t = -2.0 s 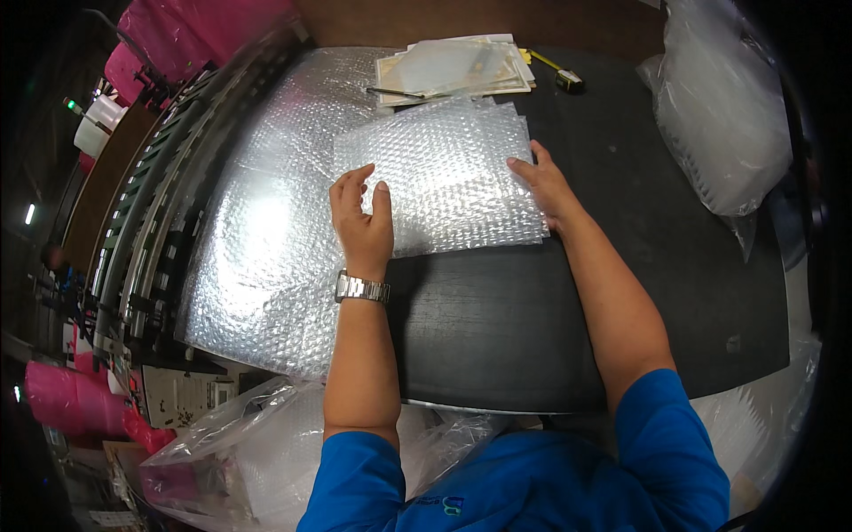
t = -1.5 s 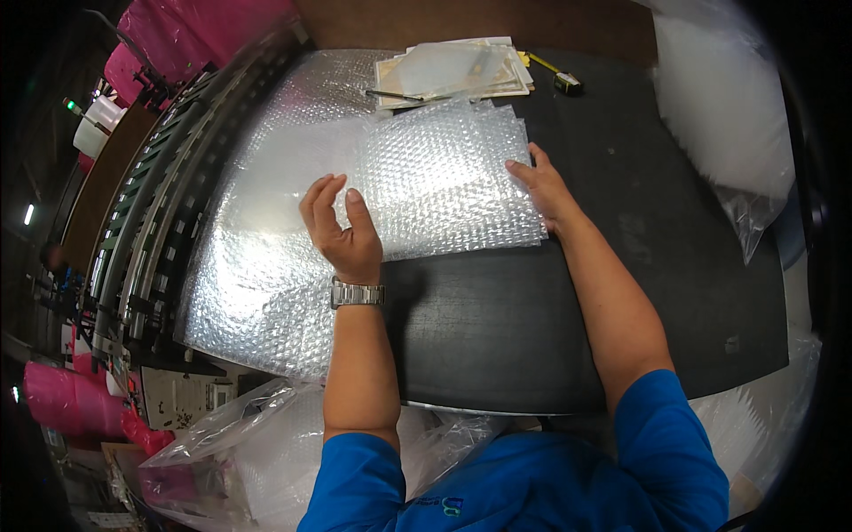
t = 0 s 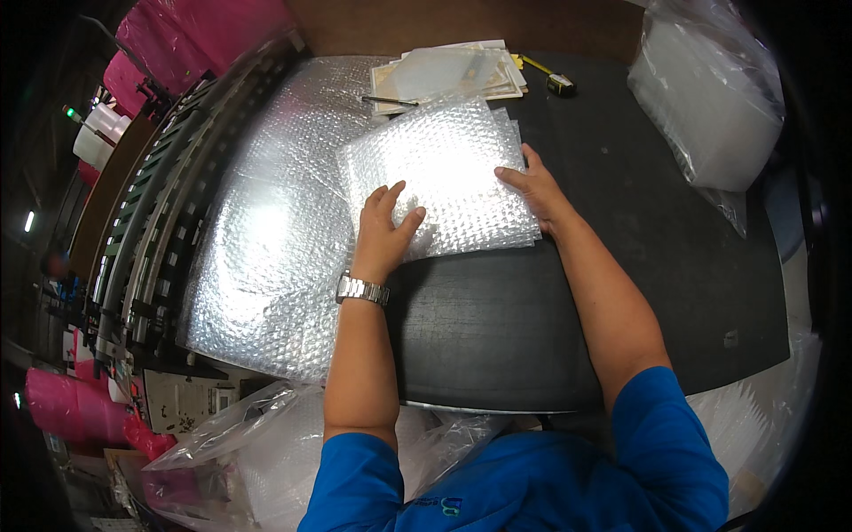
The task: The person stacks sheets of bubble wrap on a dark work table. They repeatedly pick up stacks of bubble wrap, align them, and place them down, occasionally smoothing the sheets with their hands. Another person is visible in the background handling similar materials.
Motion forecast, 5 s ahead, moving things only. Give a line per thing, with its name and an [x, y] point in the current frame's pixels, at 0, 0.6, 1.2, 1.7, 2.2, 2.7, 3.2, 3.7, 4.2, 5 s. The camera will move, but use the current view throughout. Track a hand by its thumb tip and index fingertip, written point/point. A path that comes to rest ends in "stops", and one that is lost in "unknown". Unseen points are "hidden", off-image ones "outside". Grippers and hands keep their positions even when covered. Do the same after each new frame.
bubble wrap sheet: hidden hidden [218, 173] [218, 173] [322, 179] [402, 167] [400, 171] [397, 173] [397, 173] hidden
left hand: [418, 213]/[398, 184] [409, 208]/[387, 188] [371, 189]/[352, 171] [365, 189]/[355, 173] [382, 209]/[349, 191] [447, 225]/[432, 189] [421, 210]/[401, 179] [394, 193]/[380, 171] [391, 193]/[378, 171] [373, 193]/[347, 172]

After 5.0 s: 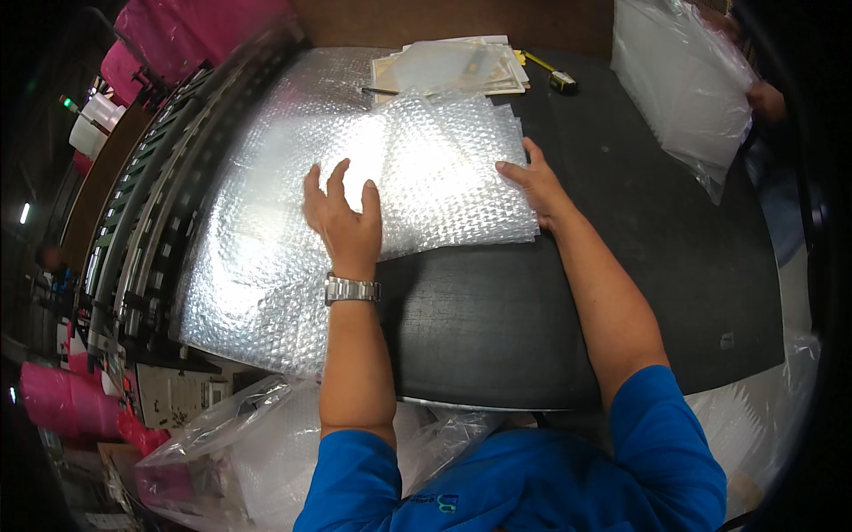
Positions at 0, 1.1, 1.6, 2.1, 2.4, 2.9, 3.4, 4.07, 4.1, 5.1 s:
bubble wrap sheet: [326, 176] [381, 179] [395, 179] [399, 179] [399, 179] [399, 179] hidden hidden hidden hidden
left hand: [371, 185]/[345, 162] [412, 212]/[386, 183] [420, 212]/[392, 182] [416, 204]/[390, 176] [418, 204]/[392, 175] [422, 205]/[397, 176] unknown

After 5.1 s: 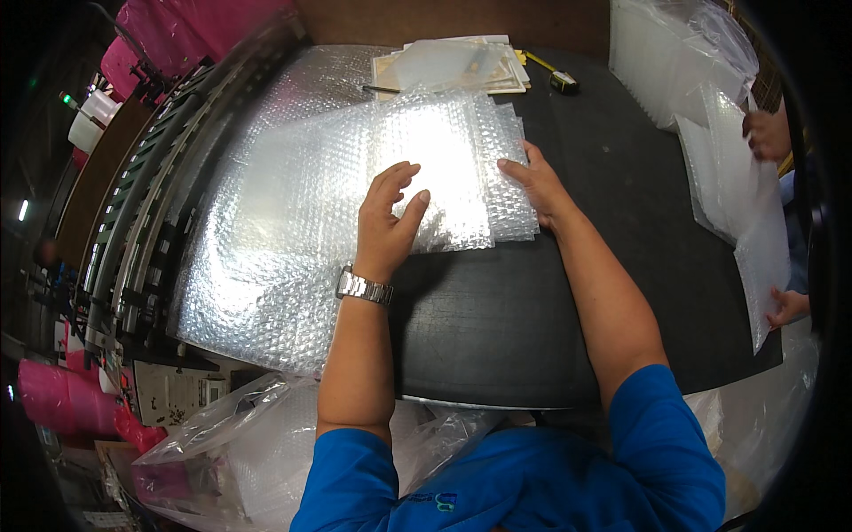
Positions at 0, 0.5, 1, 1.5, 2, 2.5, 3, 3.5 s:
stack of bubble wrap sheets: [446, 173] [447, 175] [451, 180] [512, 246] [534, 231] [541, 246] [557, 260] [561, 254]
left hand: [425, 196]/[415, 166] [359, 187]/[345, 166] [477, 231]/[453, 189] [392, 248]/[404, 212] [385, 300]/[396, 223] [393, 295]/[429, 231] [338, 251]/[410, 180] [322, 236]/[389, 174]

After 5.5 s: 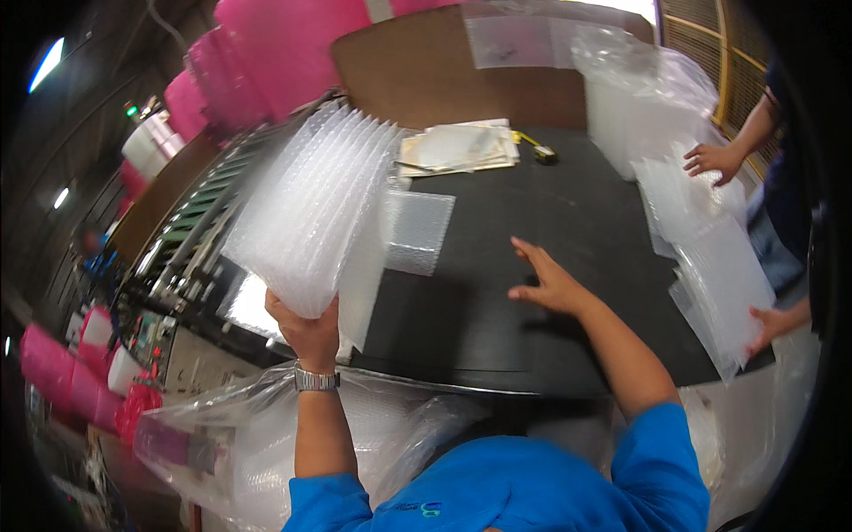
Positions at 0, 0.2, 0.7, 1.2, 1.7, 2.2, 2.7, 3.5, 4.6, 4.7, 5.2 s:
stack of bubble wrap sheets: [313, 206] [246, 245] [226, 265] [229, 269] [238, 274] [243, 277] [242, 274] [255, 226] [265, 234] stops
left hand: [336, 294]/[284, 281] [278, 313]/[224, 318] [261, 329]/[212, 340] [263, 330]/[214, 342] [267, 327]/[219, 341] [259, 327]/[216, 337] [222, 338]/[244, 315] [239, 293]/[258, 267] [296, 290]/[246, 295] [300, 293]/[248, 300] [298, 298]/[250, 300]
right hand: [511, 301]/[515, 242] [510, 325]/[506, 284] [514, 322]/[510, 286] unknown

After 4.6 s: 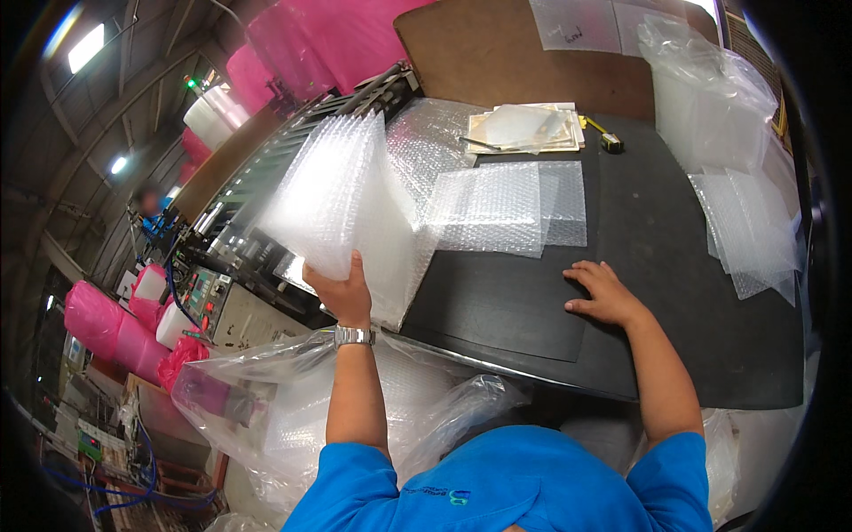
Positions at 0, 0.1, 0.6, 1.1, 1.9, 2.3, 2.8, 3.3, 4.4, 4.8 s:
stack of bubble wrap sheets: [330, 197] [332, 197] [334, 196] [346, 197] [649, 304] [740, 500] [691, 515] hidden hidden hidden
left hand: [357, 252]/[307, 254] [361, 256]/[308, 258] [358, 260]/[310, 259] [367, 267]/[313, 260] [508, 296]/[531, 267] [565, 262]/[566, 240] [573, 254]/[575, 229] [514, 208]/[516, 202] [476, 213]/[458, 204] [476, 200]/[462, 183]

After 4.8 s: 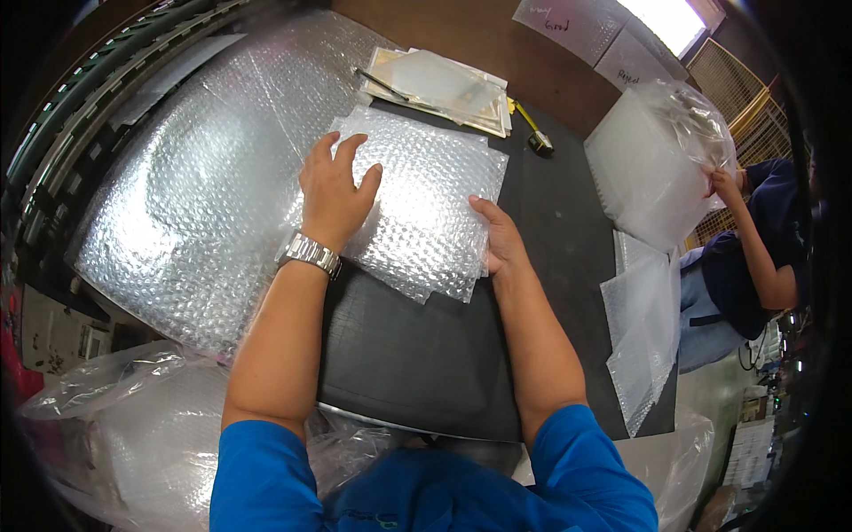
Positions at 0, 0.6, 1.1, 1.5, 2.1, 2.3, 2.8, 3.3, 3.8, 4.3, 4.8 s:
stack of bubble wrap sheets: [415, 206] [410, 208] [414, 211] [415, 211] [412, 211] [406, 210] [401, 205] [397, 200] [400, 202] stops
bubble wrap sheet: [176, 77] [176, 77] [298, 131] [343, 150] [371, 172] [384, 181] [387, 182] [387, 182] hidden hidden hidden
bubble wrap sheet: hidden hidden hidden hidden hidden hidden hidden [238, 119] [238, 119] [316, 156] [320, 157]
left hand: [374, 168]/[358, 137] [379, 162]/[380, 153] [357, 158]/[342, 138] [404, 204]/[394, 173] [399, 213]/[387, 177] [410, 220]/[401, 185] [410, 200]/[406, 171] [409, 194]/[404, 170] [410, 194]/[406, 167] [404, 208]/[395, 176] [411, 206]/[402, 176]

